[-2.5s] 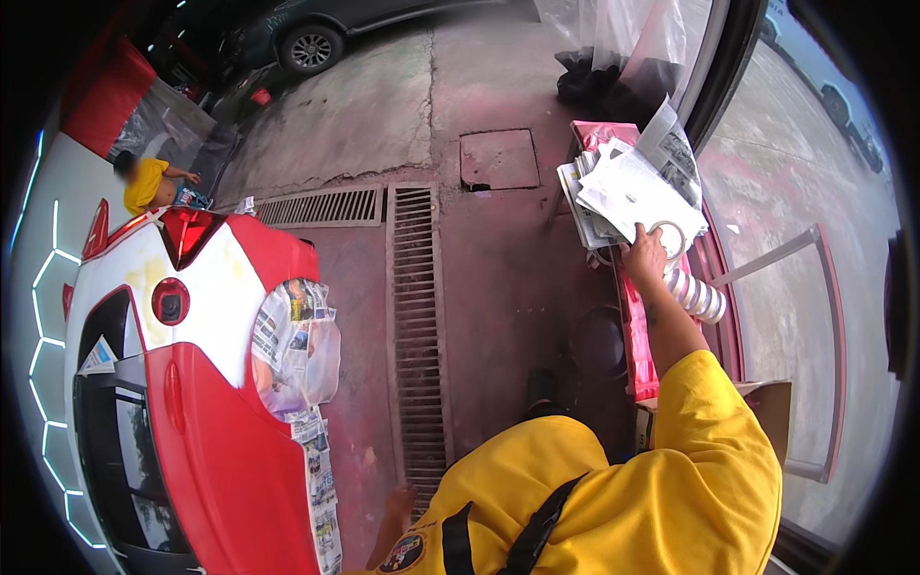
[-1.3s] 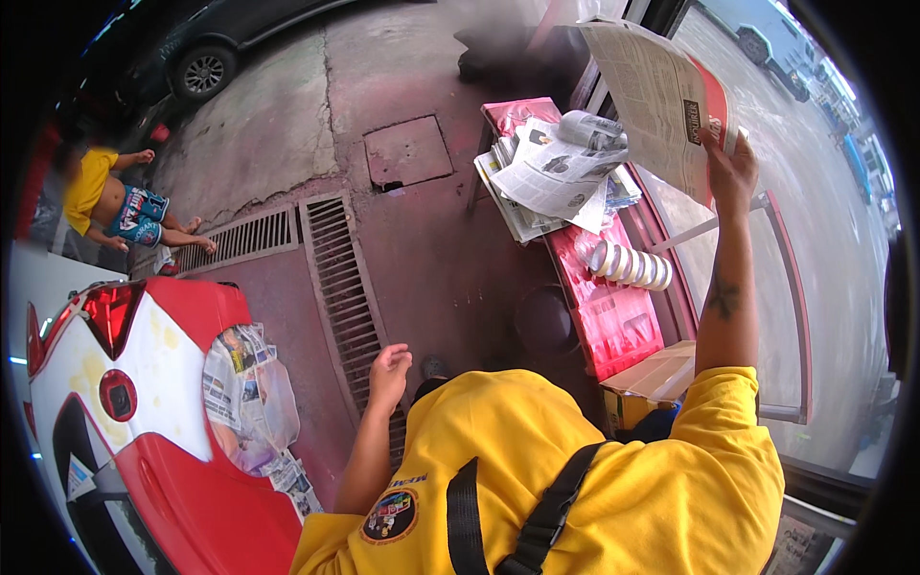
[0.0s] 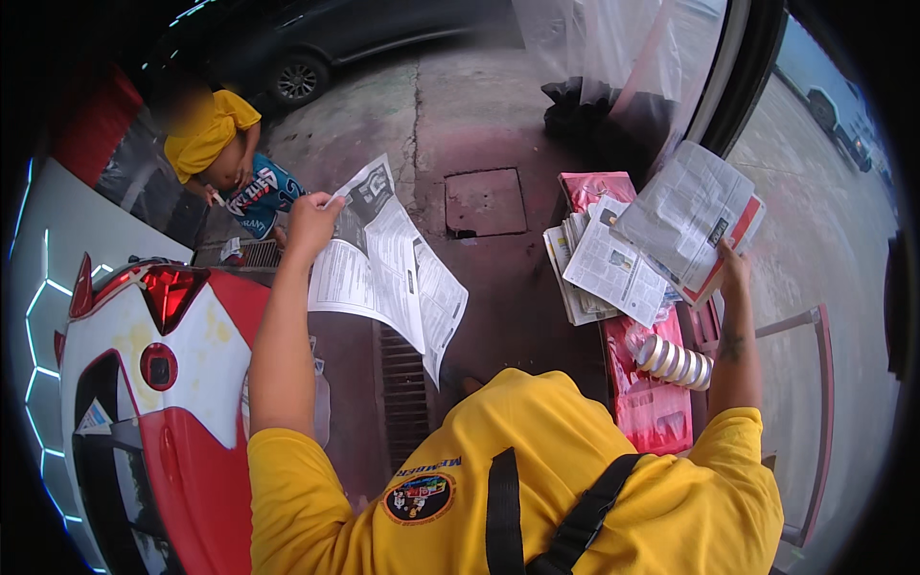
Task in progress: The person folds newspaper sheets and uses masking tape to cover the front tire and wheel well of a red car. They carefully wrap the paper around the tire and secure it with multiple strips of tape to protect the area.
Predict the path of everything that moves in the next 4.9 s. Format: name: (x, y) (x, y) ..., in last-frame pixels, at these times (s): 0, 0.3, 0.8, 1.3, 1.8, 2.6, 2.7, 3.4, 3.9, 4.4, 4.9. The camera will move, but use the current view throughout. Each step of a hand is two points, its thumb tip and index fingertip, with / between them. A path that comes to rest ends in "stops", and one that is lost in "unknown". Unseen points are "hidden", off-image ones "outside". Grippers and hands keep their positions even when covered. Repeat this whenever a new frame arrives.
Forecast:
masking tape roll: hidden (715, 273) (493, 279) (375, 267) hidden hidden hidden (295, 346) (349, 266) (432, 293) (546, 330)
black-and-white newspaper sheet: (385, 273) (384, 309) (387, 343) (342, 309) (319, 296) (279, 355) (288, 373) (310, 426) (340, 334) (477, 274) (492, 281)
newspaper sheet with red stripe: (690, 220) (656, 263) (628, 253) stops
left hand: (343, 201)/(337, 208) (321, 278)/(322, 291) (333, 337)/(337, 337) (308, 301)/(300, 299) (303, 296)/(304, 295) (266, 481)/(252, 504) (281, 497)/(271, 518) (311, 403)/(300, 408) (313, 356)/(278, 360) (397, 290)/(403, 271) (459, 301)/(476, 275)
right hand: (722, 237)/(721, 237) (708, 276)/(714, 276) (469, 341)/(454, 278) (364, 308)/(362, 303) (331, 278)/(328, 278) (234, 230)/(231, 229) (231, 251)/(229, 251) (305, 366)/(303, 368) (348, 294)/(342, 294) (540, 269)/(541, 260) (503, 353)/(509, 329)

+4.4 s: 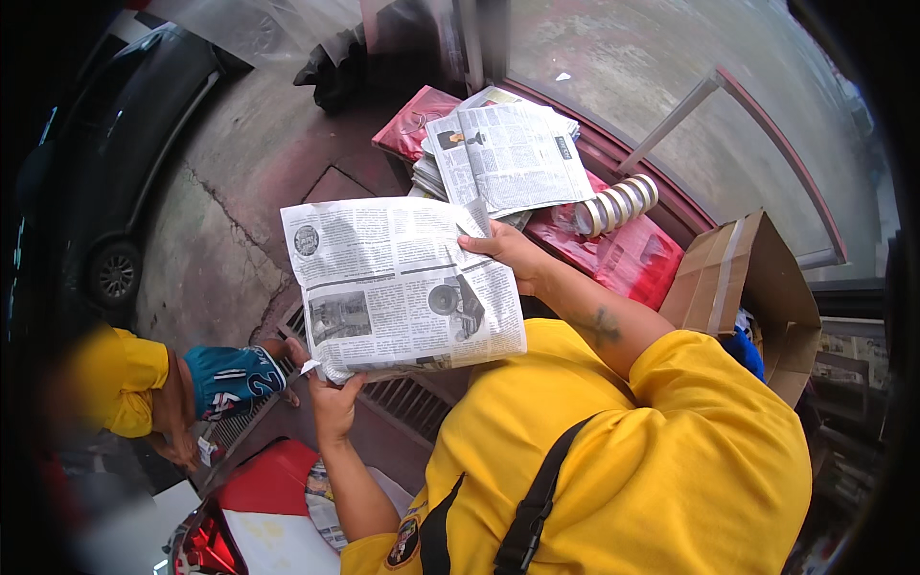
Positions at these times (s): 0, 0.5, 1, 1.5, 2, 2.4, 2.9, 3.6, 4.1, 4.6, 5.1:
masking tape roll: (395, 350) (517, 288) (537, 217) (548, 173) hidden hidden hidden hidden hidden hidden hidden
black-and-white newspaper sheet: (402, 287) (428, 289) (790, 329) (756, 314) (756, 314) (756, 314) (756, 314) hidden hidden hidden hidden
newspaper sheet with red stripe: (509, 158) (509, 158) (509, 158) (500, 161) (701, 145) (562, 200) (819, 342) (755, 321) stops
newspaper sheet with blue banner: hidden hidden hidden hidden (629, 136) (553, 222) (403, 215) (438, 239) (418, 210) (441, 242) (434, 275)
left hand: (363, 373)/(350, 353) (432, 343)/(426, 310) (398, 321)/(395, 308) (355, 308)/(350, 297) (440, 244)/(438, 235) (552, 169)/(559, 168) (398, 205)/(396, 189) (329, 261)/(322, 238) (243, 268)/(258, 260) (472, 319)/(461, 300) (330, 280)/(314, 262)
right hand: (459, 241)/(448, 231) (502, 339)/(489, 319) (782, 337)/(801, 322) (529, 216)/(513, 185) (684, 150)/(679, 140) (577, 247)/(584, 237) (840, 364)/(855, 365) (538, 232)/(529, 226) (577, 239)/(574, 222) (488, 252)/(483, 241) (506, 263)/(502, 230)

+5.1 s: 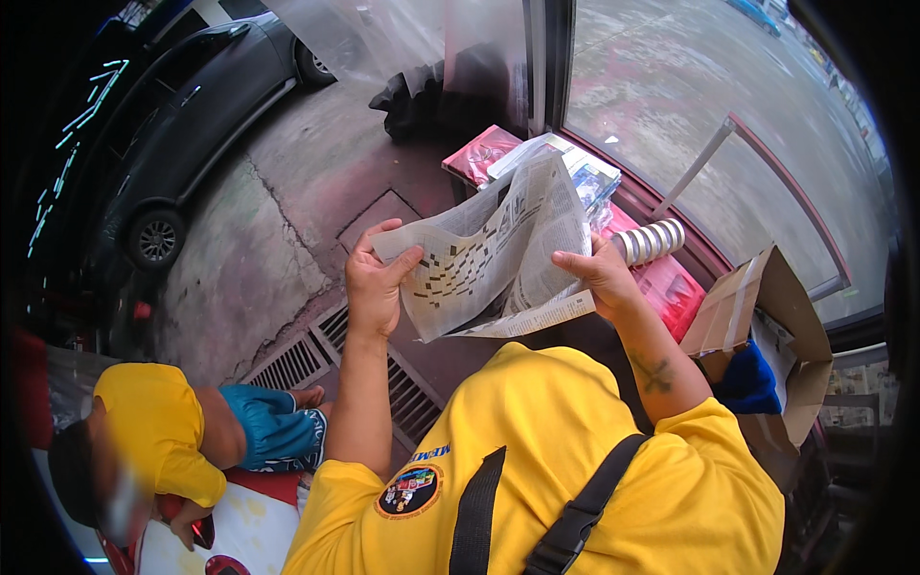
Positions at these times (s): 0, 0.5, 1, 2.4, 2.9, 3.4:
newspaper sheet with blue banner: (496, 256) (508, 234) (557, 219) (524, 277) (533, 301) (624, 305)
Lifestyle newspaper sheet with bridal ad: hidden (409, 125) (351, 147) hidden hidden (642, 167)
left hand: (410, 242)/(398, 227) (319, 170)/(310, 151) (260, 167)/(262, 157) unknown
right hand: (556, 254)/(553, 233) (668, 213)/(677, 213) (725, 253)/(731, 244) (540, 251)/(534, 224) (589, 296)/(586, 284) (656, 341)/(647, 345)

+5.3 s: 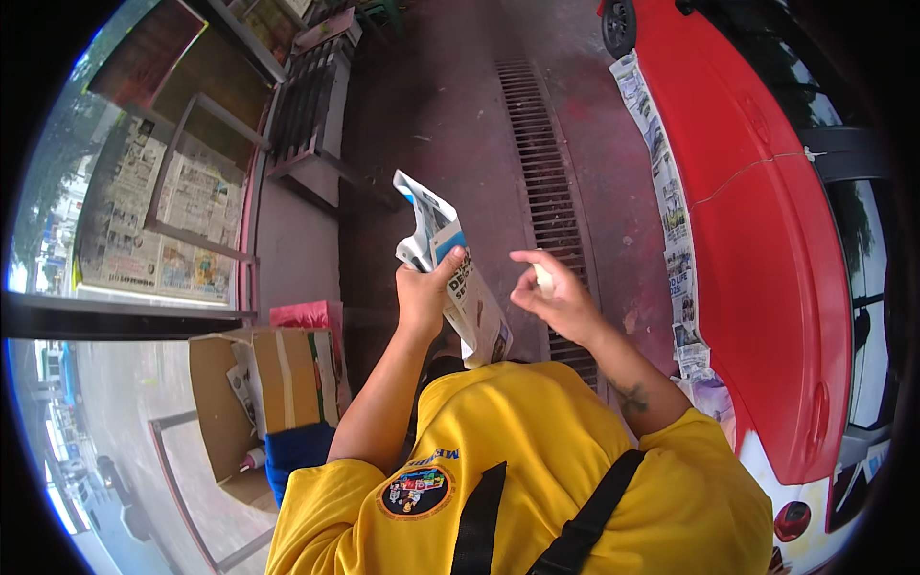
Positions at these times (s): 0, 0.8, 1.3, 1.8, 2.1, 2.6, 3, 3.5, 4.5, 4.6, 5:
masking tape roll: (542, 277) (538, 38) outside outside (552, 5) outside outside (620, 1) hidden hidden hidden
newspaper sheet with blue banner: (453, 273) (505, 79) outside outside outside outside outside outside outside outside outside
left hand: (452, 251)/(446, 245) (453, 48)/(451, 50) outside outside outside outside outside outside outside outside outside
right hand: (519, 296)/(521, 250) (524, 87)/(530, 87) outside outside outside/(546, 8) outside/(573, 1) outside outside/(616, 4) (630, 18)/(635, 21) (634, 20)/(638, 22) (643, 14)/(644, 16)

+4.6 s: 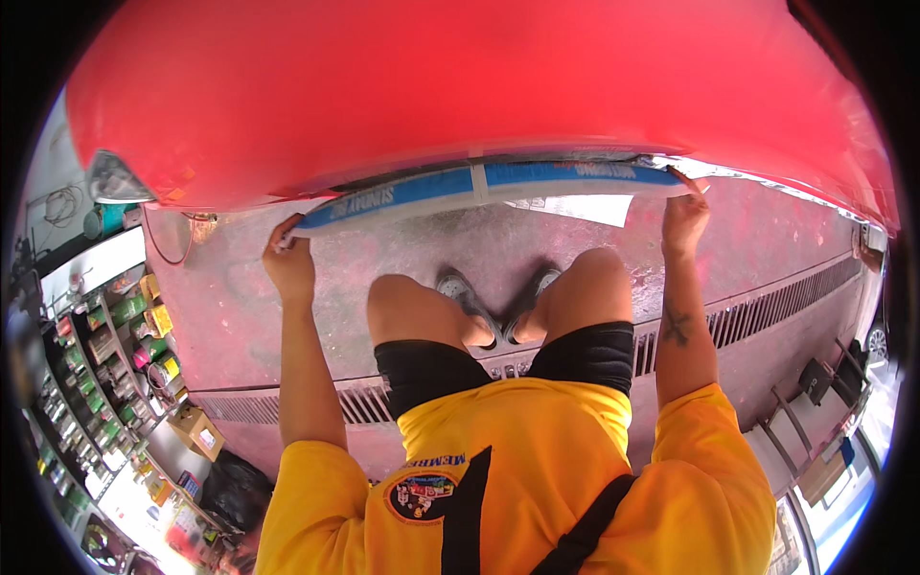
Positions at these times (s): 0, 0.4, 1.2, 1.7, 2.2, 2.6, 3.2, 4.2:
masking tape roll: hidden hidden (637, 181) (644, 176) (646, 168) (641, 197) (664, 156) (670, 155)
newspaper sheet with blue banner: (486, 187) (481, 171) (479, 166) (476, 168) (473, 169) (474, 168) (483, 163) (443, 170)
left hand: (304, 230)/(300, 215) (272, 214)/(267, 213) (289, 203)/(288, 201) (289, 204)/(288, 201) (285, 196)/(284, 195) (328, 233)/(325, 240) (428, 158)/(414, 161) (333, 158)/(316, 134)
right hand: (674, 185)/(673, 169) (683, 160)/(680, 155) (666, 165)/(665, 160) (670, 163)/(672, 156) (670, 157)/(669, 151) (657, 193)/(662, 188) (615, 132)/(643, 111) (653, 127)/(662, 100)

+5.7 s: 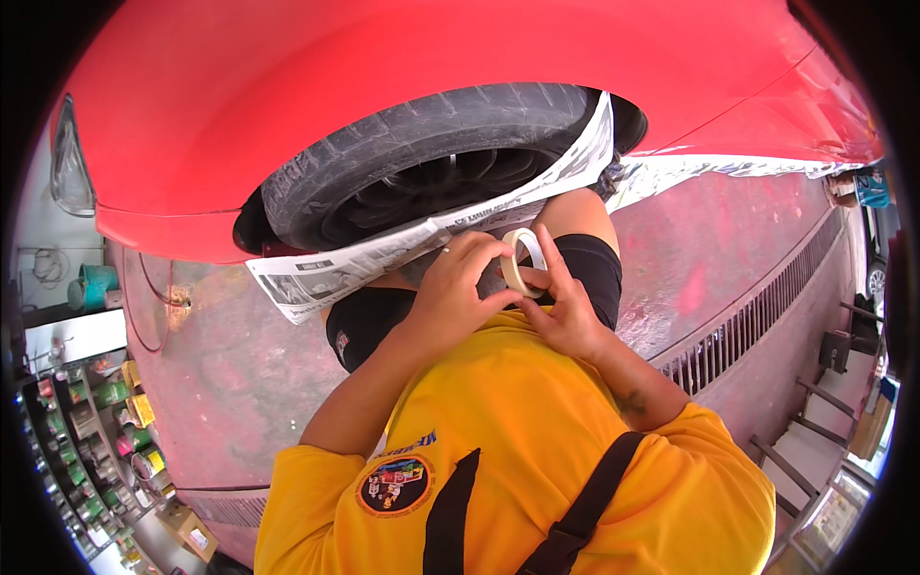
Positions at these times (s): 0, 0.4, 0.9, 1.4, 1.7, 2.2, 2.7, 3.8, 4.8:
masking tape roll: (523, 262) (517, 287) (507, 300) (519, 303) (582, 289) (668, 269) (636, 239) (680, 169) hidden
newspaper sheet with blue banner: (453, 230) (453, 230) (453, 230) (453, 230) (453, 230) (459, 261) (408, 274) (427, 224) (496, 214)
left hand: (513, 293)/(507, 253) (509, 312)/(495, 278) (479, 285)/(480, 270) (489, 300)/(486, 284) (487, 296)/(481, 279) (412, 305)/(400, 308) (317, 346)/(287, 335) (221, 314)/(211, 296) (334, 204)/(362, 160)
right hand: (523, 300)/(544, 224) (518, 320)/(525, 248) (508, 323)/(502, 267) (518, 306)/(515, 286) (528, 282)/(527, 266) (693, 259)/(692, 254) (544, 269)/(544, 229) (592, 184)/(590, 166) (577, 202)/(583, 190)

